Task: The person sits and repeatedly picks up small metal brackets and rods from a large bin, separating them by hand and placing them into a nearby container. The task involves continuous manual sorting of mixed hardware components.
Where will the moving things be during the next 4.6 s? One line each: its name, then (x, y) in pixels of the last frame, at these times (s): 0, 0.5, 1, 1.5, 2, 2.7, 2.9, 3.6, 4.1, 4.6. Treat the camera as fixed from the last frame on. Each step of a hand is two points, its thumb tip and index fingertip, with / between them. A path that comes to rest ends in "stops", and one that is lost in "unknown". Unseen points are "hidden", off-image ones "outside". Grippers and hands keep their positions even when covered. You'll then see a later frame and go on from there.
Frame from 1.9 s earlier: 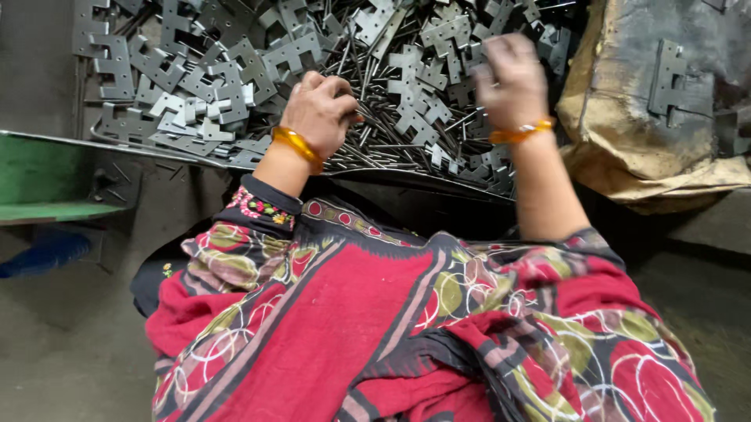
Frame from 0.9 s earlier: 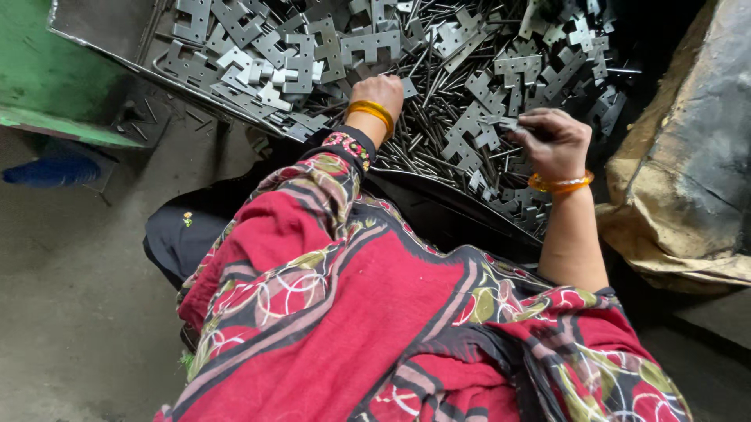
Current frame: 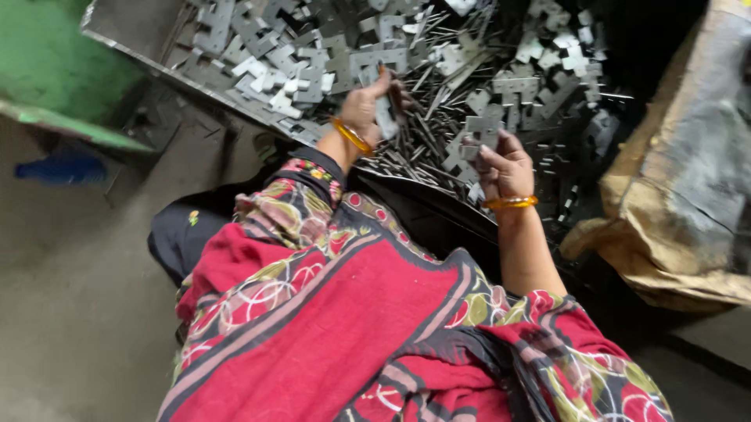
notched steel hinge leaf: (385, 115) (471, 135) hidden hidden hidden hidden hidden hidden hidden hidden
notched steel hinge leaf: (482, 134) (486, 130) hidden hidden hidden hidden hidden hidden (724, 169) hidden
notched steel hinge leaf: hidden hidden hidden (363, 78) (363, 132) (393, 121) (420, 156) (474, 149) (737, 114) (712, 163)
notched steel hinge leaf: hidden hidden (460, 155) (463, 144) (493, 138) (473, 123) (429, 159) (487, 145) (726, 123) (721, 174)
left hand: (392, 74)/(400, 83) (443, 165)/(430, 131) (350, 143)/(327, 125) (333, 71)/(363, 82) (353, 144)/(347, 135) (398, 105)/(421, 97) (420, 121)/(444, 125) (320, 152)/(303, 130) (353, 98)/(357, 86) (357, 79)/(364, 51)
right hand: (484, 146)/(490, 124) (492, 152)/(494, 123) (660, 175)/(666, 160) (448, 167)/(463, 141) (516, 142)/(511, 140) (469, 144)/(477, 111) (439, 176)/(438, 141) (490, 173)/(489, 141) (671, 152)/(709, 123) (615, 145)/(623, 127)

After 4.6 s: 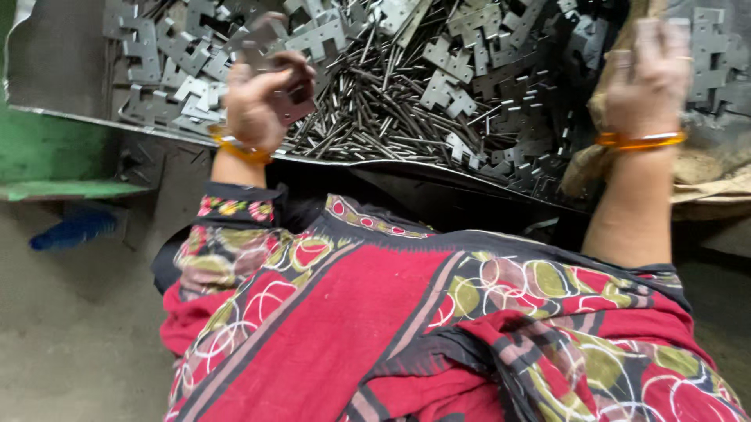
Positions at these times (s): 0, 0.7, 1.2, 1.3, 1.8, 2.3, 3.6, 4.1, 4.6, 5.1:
long metal tongs: hidden hidden hidden hidden hidden hidden hidden (189, 10) (182, 41) (380, 30)
notched steel hinge leaf: (263, 49) (347, 118) (327, 99) (352, 111) (375, 111) (602, 46) hidden hidden hidden hidden
notched steel hinge leaf: (448, 96) (454, 74) (489, 69) (442, 86) (383, 119) (622, 44) hidden hidden hidden hidden
left hand: (292, 77)/(291, 44) (342, 127)/(340, 123) (334, 76)/(354, 66) (343, 82)/(375, 77) (363, 100)/(396, 94) (279, 114)/(298, 98) (99, 192)/(106, 171) (103, 189)/(110, 167) (100, 188)/(111, 166) (98, 183)/(109, 165)
right hand: (613, 68)/(619, 45) (470, 112)/(470, 104) (504, 38)/(503, 26) (435, 64)/(432, 42) (394, 139)/(390, 93) (617, 83)/(643, 31) (230, 110)/(167, 70) (278, 51)/outside (268, 47)/(209, 8) (455, 72)/(427, 18)

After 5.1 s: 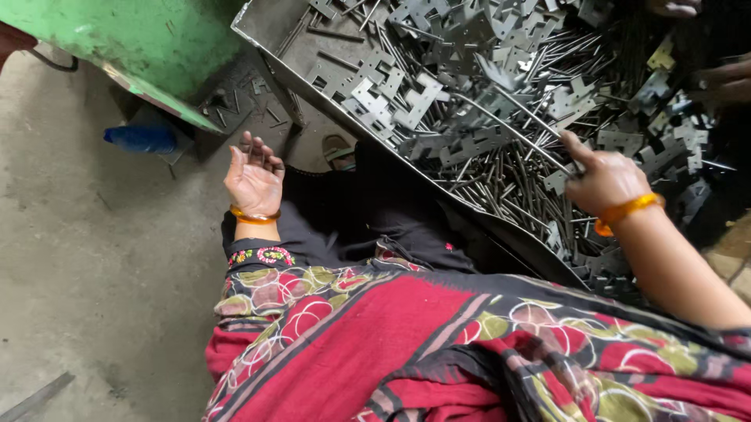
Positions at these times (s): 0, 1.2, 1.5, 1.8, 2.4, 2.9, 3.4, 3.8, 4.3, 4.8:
long metal tongs: (522, 123) (434, 138) (539, 146) (569, 171) (705, 223) (668, 244) (675, 239) (639, 221) (622, 253) (642, 204)
left hand: (231, 148)/(245, 136) (254, 148)/(268, 139) (241, 145)/(247, 136) (274, 126)/(264, 116) (471, 157)/(465, 130) (479, 174)/(476, 147) (482, 173)/(476, 153) (471, 166)/(465, 149) stops
right hand: (575, 183)/(567, 131) (496, 153)/(463, 120) (608, 210)/(591, 143) (634, 246)/(635, 181) (643, 256)/(674, 243) (633, 258)/(642, 263) (685, 238)/(685, 220) (620, 203)/(628, 206) (596, 220)/(605, 235) (605, 176)/(613, 183)

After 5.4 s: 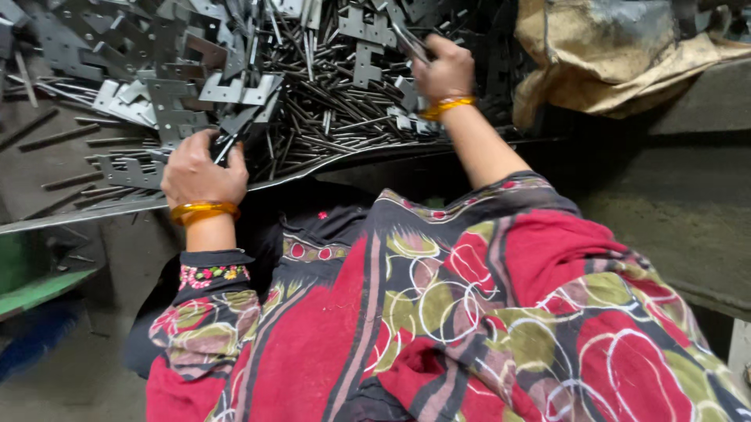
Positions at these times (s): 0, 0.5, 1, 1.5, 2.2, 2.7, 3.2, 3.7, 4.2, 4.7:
long metal tongs: (432, 61) (458, 50) (468, 26) (477, 1) outside (281, 80) outside outside outside outside
left hand: (234, 145)/(215, 137) (230, 144)/(209, 135) (228, 150)/(209, 139) (228, 153)/(210, 142) (228, 148)/(210, 138) (219, 147)/(208, 143) (229, 126)/(228, 108) (224, 113)/(228, 104) (217, 115)/(218, 103) (196, 110)/(188, 97)
right hand: (417, 51)/(426, 53) (431, 45)/(456, 43) unknown

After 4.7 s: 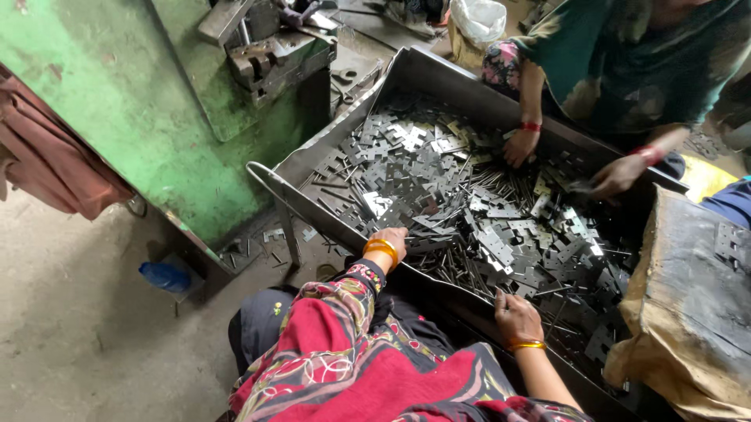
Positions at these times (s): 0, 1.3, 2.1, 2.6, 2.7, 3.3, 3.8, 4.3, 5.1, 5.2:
notched steel hinge leaf: hidden hidden (455, 300) (468, 281) (458, 269) (544, 274) (674, 328) hidden hidden hidden
notched steel hinge leaf: hidden hidden (501, 247) (526, 293) (530, 290) (554, 271) (698, 344) hidden hidden hidden
notched steel hinge leaf: hidden hidden hidden hidden hidden hidden hidden (438, 221) (419, 259) (419, 263)
left hand: (403, 245)/(403, 238) (407, 232)/(410, 224) (445, 294)/(445, 292) (452, 290)/(464, 285) (460, 282)/(473, 273) (459, 289)/(461, 254) (399, 240)/(403, 239) (414, 223)/(418, 215) (403, 265)/(407, 261) (403, 267)/(401, 267)
right hand: (499, 293)/(505, 306) (474, 300)/(478, 299) (495, 253)/(493, 246) (534, 288)/(530, 283) (532, 291)/(534, 280) (561, 291)/(559, 272) (608, 297)/(610, 289) (463, 269)/(479, 259) (461, 281)/(470, 263) (460, 284)/(470, 263)

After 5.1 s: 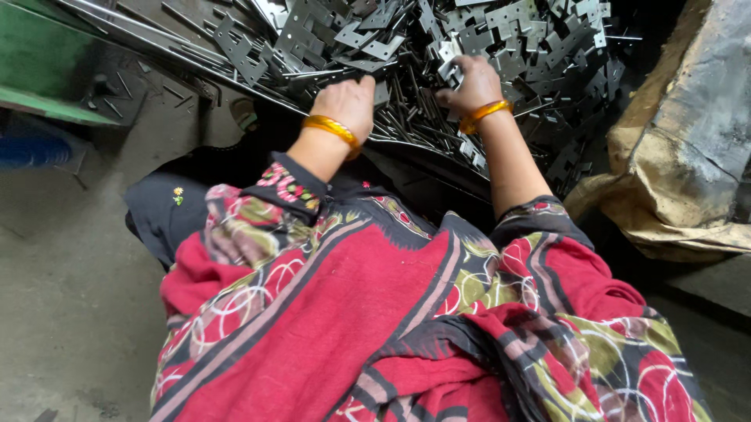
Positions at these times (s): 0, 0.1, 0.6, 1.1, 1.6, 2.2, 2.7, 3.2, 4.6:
notched steel hinge leaf: (378, 94) (380, 94) (307, 60) (361, 86) (600, 62) (726, 130) (726, 130) hidden hidden
notched steel hinge leaf: (452, 73) (451, 69) (488, 89) (374, 107) (615, 62) (746, 143) (746, 143) hidden hidden
notched steel hinge leaf: hidden hidden hidden hidden hidden (362, 0) (365, 22) hidden hidden
notched steel hinge leaf: hidden hidden hidden hidden hidden (504, 97) (493, 70) (547, 100) (425, 115)
left hand: (360, 95)/(365, 86) (361, 93)/(360, 93) (335, 71)/(333, 61) (386, 91)/(406, 81) (297, 80)/(289, 69) (359, 33)/(365, 27) (399, 72)/(402, 20) (426, 112)/(421, 108) (403, 76)/(429, 71)
right hand: (444, 93)/(456, 64) (442, 98)/(456, 65) (498, 67)/(503, 63) (405, 132)/(395, 91) (603, 92)/(623, 67) (522, 106)/(528, 75) (512, 90)/(512, 43) (537, 102)/(531, 75) (435, 131)/(435, 82)

